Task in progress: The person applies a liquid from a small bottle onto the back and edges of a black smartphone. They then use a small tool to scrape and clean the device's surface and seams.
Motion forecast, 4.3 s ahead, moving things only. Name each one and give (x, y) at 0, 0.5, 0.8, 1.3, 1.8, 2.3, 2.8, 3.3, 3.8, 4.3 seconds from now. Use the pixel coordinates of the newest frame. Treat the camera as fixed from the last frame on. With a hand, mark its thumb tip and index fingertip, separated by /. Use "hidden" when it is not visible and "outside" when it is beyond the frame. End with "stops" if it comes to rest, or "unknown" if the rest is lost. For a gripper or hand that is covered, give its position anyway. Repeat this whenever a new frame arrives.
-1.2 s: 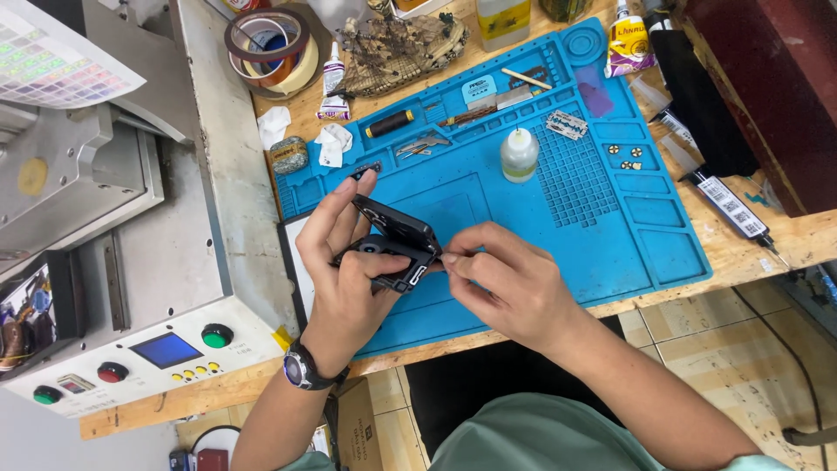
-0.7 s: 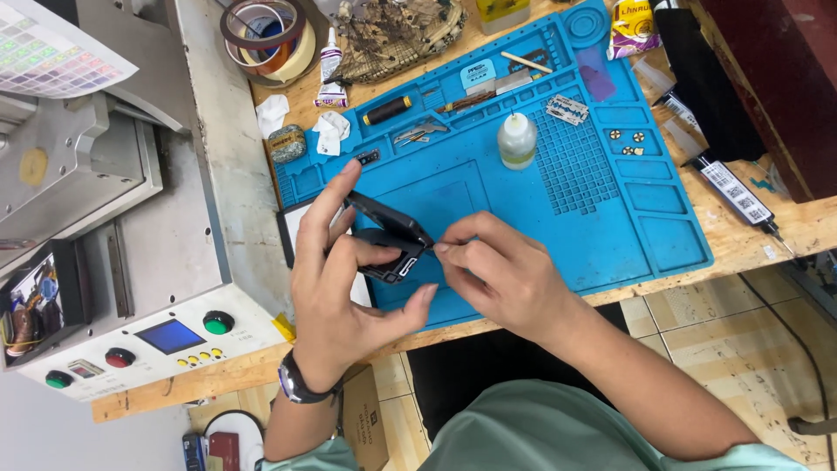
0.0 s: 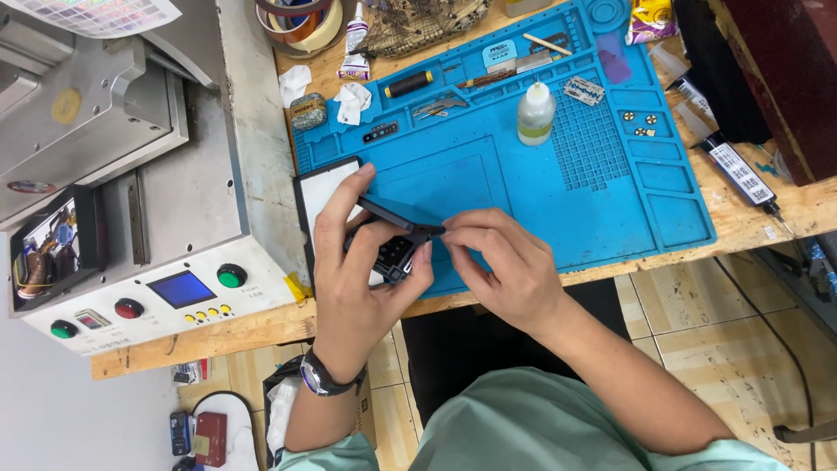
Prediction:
black folding smartphone: (396, 239) (395, 238) (394, 234) (392, 221) (392, 226) (400, 231) (400, 229) (400, 230) (395, 236) (401, 227)
small clear squeeze bottle with yellow label: (535, 115) (535, 115) (535, 115) (535, 115) (535, 115) (535, 115) (535, 115) (535, 115) (522, 132) (500, 308)
small purple plastic scraper: (438, 232) (438, 229) hidden hidden hidden hidden hidden (524, 197) stops
right hand: (449, 240)/(449, 236) (451, 236)/(454, 232) (440, 232)/(442, 228) (441, 231)/(440, 232) (444, 230)/(442, 230) (451, 233)/(446, 233) (473, 242)/(473, 236) (537, 163)/(549, 170) (508, 149)/(521, 118) (472, 294)/(466, 292)

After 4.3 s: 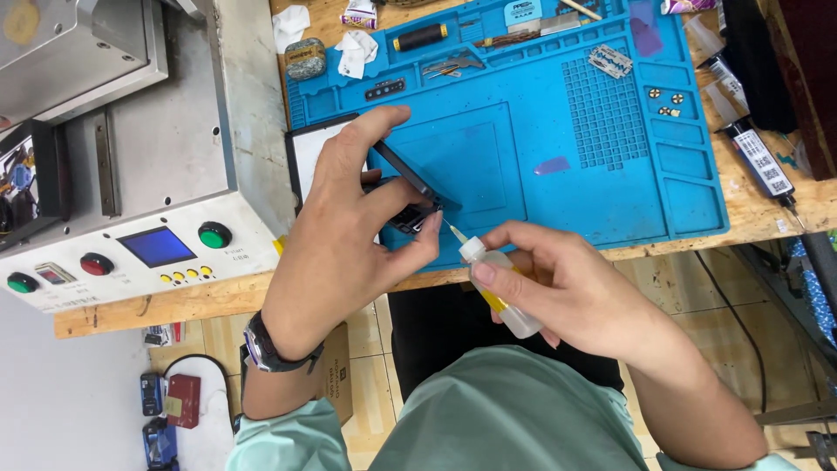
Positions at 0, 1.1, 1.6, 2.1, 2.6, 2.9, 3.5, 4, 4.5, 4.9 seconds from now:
small clear squeeze bottle with yellow label: (504, 288) (499, 280) (497, 278) (495, 275) (495, 273) (496, 268) (495, 269) (497, 269) (499, 268) (567, 240)
left hand: (438, 212)/(417, 215) (434, 212)/(415, 213) (433, 215)/(412, 219) (431, 223)/(414, 221) (429, 223)/(413, 223) (425, 209)/(419, 195) (431, 210)/(406, 186) (428, 215)/(409, 182) (422, 216)/(409, 176) (416, 218)/(405, 177)
right hand: (479, 271)/(470, 269) (475, 257)/(472, 261) (473, 255)/(471, 263) (472, 253)/(468, 260) (473, 254)/(468, 261) (474, 251)/(473, 255) (476, 249)/(475, 258) (477, 247)/(476, 261) (476, 243)/(479, 264) (546, 246)/(556, 213)

